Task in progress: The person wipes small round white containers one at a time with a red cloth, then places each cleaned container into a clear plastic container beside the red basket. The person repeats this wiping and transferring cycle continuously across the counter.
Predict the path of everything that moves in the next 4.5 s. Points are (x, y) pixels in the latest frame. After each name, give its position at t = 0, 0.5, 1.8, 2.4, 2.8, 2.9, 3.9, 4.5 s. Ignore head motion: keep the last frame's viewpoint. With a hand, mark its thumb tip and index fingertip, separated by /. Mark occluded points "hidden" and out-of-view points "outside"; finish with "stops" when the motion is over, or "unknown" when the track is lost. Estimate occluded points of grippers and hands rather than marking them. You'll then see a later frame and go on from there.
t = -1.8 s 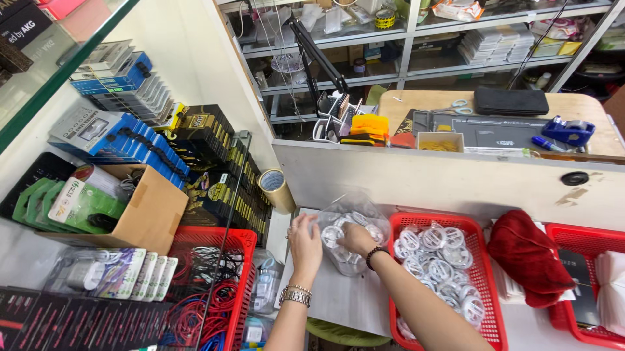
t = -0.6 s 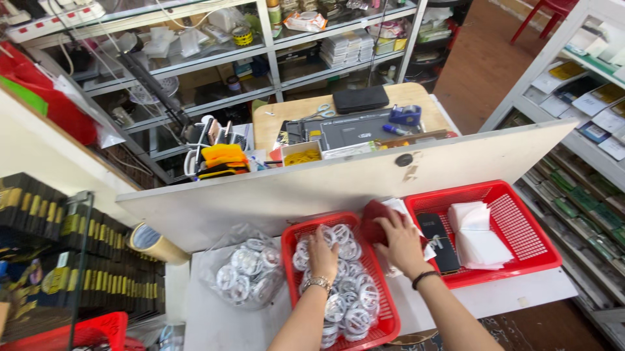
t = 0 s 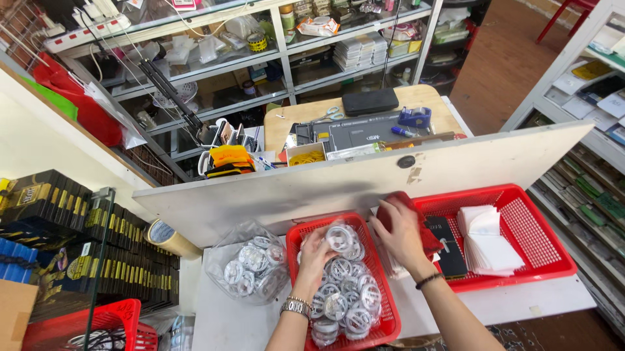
red cloth: (410, 222) (412, 224) (336, 234) (411, 228) (411, 228) (411, 228) (356, 224) (396, 214)
bunch of round white cable coils: (340, 238) (352, 234) hidden (309, 254) (323, 251) (334, 246) hidden (349, 234)
left hand: (329, 239)/(332, 229) (342, 232)/(346, 226) (331, 231)/(338, 227) (300, 252)/(307, 250) (311, 245)/(317, 238) (319, 238)/(329, 234) (343, 229)/(351, 221) (340, 229)/(349, 227)
right hand: (372, 225)/(380, 203) (364, 216)/(354, 214) (353, 229)/(361, 210) (351, 232)/(361, 231) (342, 236)/(348, 230) (340, 244)/(346, 234) (362, 229)/(373, 208) (386, 214)/(408, 202)

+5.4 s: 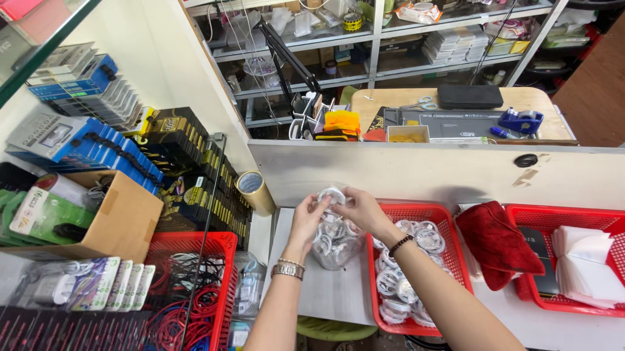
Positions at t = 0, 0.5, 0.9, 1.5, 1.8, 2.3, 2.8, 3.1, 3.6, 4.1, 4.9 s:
red cloth: (496, 243) (496, 243) (496, 243) (482, 236) (478, 235) (475, 232) (464, 216) (491, 239) (452, 240) (455, 234) (511, 248)
bunch of round white cable coils: hidden hidden hidden (423, 239) (417, 238) (431, 237) (428, 241) (408, 238) (416, 244) (418, 245) (428, 234)
left hand: (328, 198)/(326, 196) (333, 225)/(335, 219) (336, 217)/(333, 213) (433, 263)/(431, 236) (417, 246)/(413, 228) (420, 230)/(432, 224) (430, 222)/(437, 215) (403, 261)/(415, 248) (437, 248)/(437, 236) (417, 222)/(424, 222) (427, 229)/(428, 219)
right hand: (336, 210)/(339, 204) (337, 222)/(339, 212) (341, 228)/(340, 211) (468, 257)/(485, 221) (478, 250)/(483, 219) (473, 212)/(465, 209) (459, 211)/(478, 206) (483, 223)/(491, 220) (447, 235)/(461, 222) (447, 248)/(466, 223) (451, 229)/(452, 216)

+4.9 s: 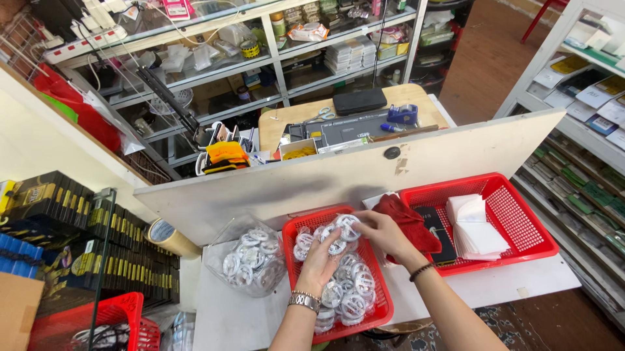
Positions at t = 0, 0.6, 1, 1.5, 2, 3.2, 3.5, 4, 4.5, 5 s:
red cloth: (406, 224) (406, 224) (406, 224) (406, 224) (406, 224) (343, 226) (384, 210) (390, 228) (355, 223) (355, 230)
clear plastic bag of white coils: (248, 258) (248, 258) (256, 256) (264, 256) (248, 257) stops
bunch of round white cable coils: (342, 232) (279, 247) (254, 244) hidden hidden hidden hidden hidden hidden hidden
bunch of round white cable coils: hidden hidden hidden hidden hidden hidden (328, 230) (342, 239) (330, 229) (326, 229)
left hand: (336, 228)/(339, 218) (269, 230)/(281, 230) (228, 234)/(226, 231) (266, 266)/(270, 258) (319, 222)/(316, 221) (336, 230)/(338, 222) (329, 231)/(328, 221) (343, 241)/(336, 234) (324, 229)/(324, 220) (317, 224)/(328, 215)
right hand: (360, 222)/(361, 210) (283, 260)/(272, 241) (246, 245)/(257, 234) (263, 262)/(259, 252) (368, 209)/(385, 182) (345, 229)/(345, 199) (378, 200)/(390, 181) (382, 215)/(391, 199) (346, 210)/(344, 198) (347, 226)/(359, 207)

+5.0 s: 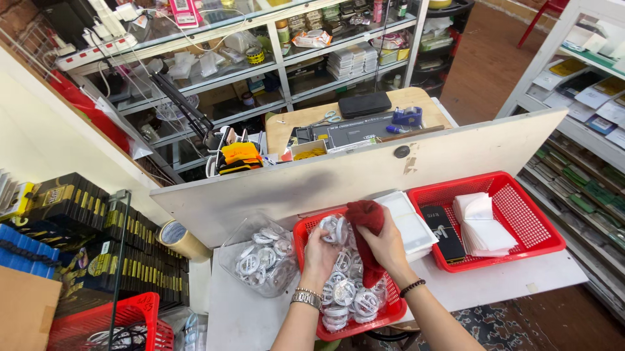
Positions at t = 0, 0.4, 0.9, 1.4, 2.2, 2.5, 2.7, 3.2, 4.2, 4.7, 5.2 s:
red cloth: (365, 229) (361, 223) (356, 213) (407, 222) (407, 222) (407, 222) (407, 222) (401, 220) (359, 214) (385, 203) (398, 219)
bunch of round white cable coils: (334, 230) (329, 233) (345, 235) (332, 235) (272, 252) hidden hidden hidden hidden hidden hidden
bunch of round white cable coils: hidden hidden hidden hidden hidden hidden hidden (355, 241) (336, 217) (346, 224) (362, 269)
left hand: (325, 225)/(336, 216) (332, 231)/(330, 217) (360, 248)/(355, 225) (342, 246)/(331, 223) (266, 255)/(270, 244) (281, 262)/(282, 260) (276, 224)/(279, 223) (368, 257)/(364, 237) (341, 210)/(345, 205) (337, 221)/(342, 215) (373, 281)/(369, 269)
right hand: (356, 226)/(368, 207) (347, 222)/(352, 198) (353, 218)/(358, 199) (347, 236)/(343, 221) (283, 252)/(280, 239) (281, 261)/(282, 251) (288, 232)/(292, 225) (387, 241)/(398, 205) (358, 207)/(356, 197) (381, 191)/(390, 181) (394, 204)/(395, 196)

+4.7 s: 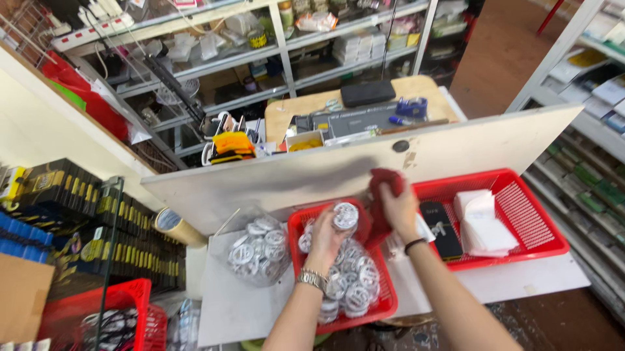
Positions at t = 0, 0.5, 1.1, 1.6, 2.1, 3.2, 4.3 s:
red cloth: (383, 198) (396, 216) (384, 208) (368, 217) (389, 194) (412, 218) (392, 216)
bunch of round white cable coils: (344, 216) (358, 262) (348, 222) (336, 226) (341, 225) (266, 256) hidden
left hand: (335, 213)/(340, 207) (368, 274)/(365, 262) (344, 223)/(343, 216) (324, 213)/(337, 210) (323, 215)/(338, 212) (239, 235)/(242, 231) (366, 271)/(359, 254)
right hand: (381, 185)/(391, 175) (394, 199)/(395, 190) (376, 194)/(379, 187) (361, 205)/(357, 192) (381, 203)/(400, 181) (266, 270)/(258, 264) (402, 235)/(403, 213)

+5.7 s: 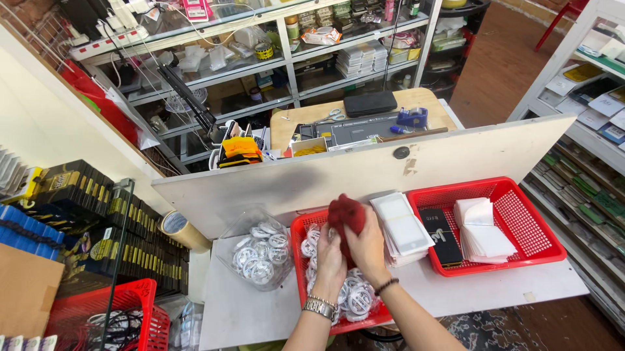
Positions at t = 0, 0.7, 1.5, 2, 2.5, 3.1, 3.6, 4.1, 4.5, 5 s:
red cloth: (346, 219) (349, 224) (403, 222) (403, 222) (403, 222) (403, 222) (403, 222) (389, 224) (384, 214) (349, 225)
clear plastic bag of white coils: (257, 251) (257, 251) (257, 251) (257, 251) (262, 251) (270, 253) (256, 253) stops
bunch of round white cable coils: hidden hidden (319, 230) (275, 230) (255, 247) hidden hidden hidden hidden hidden
bunch of round white cable coils: hidden hidden hidden hidden hidden hidden hidden (314, 244) (324, 246) (334, 237)
left hand: (337, 234)/(334, 220) (326, 215)/(339, 207) (309, 223)/(321, 216) (278, 230)/(267, 217) (229, 233)/(230, 228) (270, 249)/(271, 247) (323, 260)/(329, 252) (320, 257)/(315, 257) (332, 252)/(326, 248) (337, 232)/(339, 231)
right hand: (347, 223)/(358, 206) (350, 223)/(356, 204) (350, 208)/(350, 197) (292, 224)/(292, 221) (247, 245)/(256, 235) (280, 229)/(275, 222) (340, 263)/(339, 252) (381, 222)/(393, 192) (392, 229)/(390, 208) (350, 214)/(356, 203)

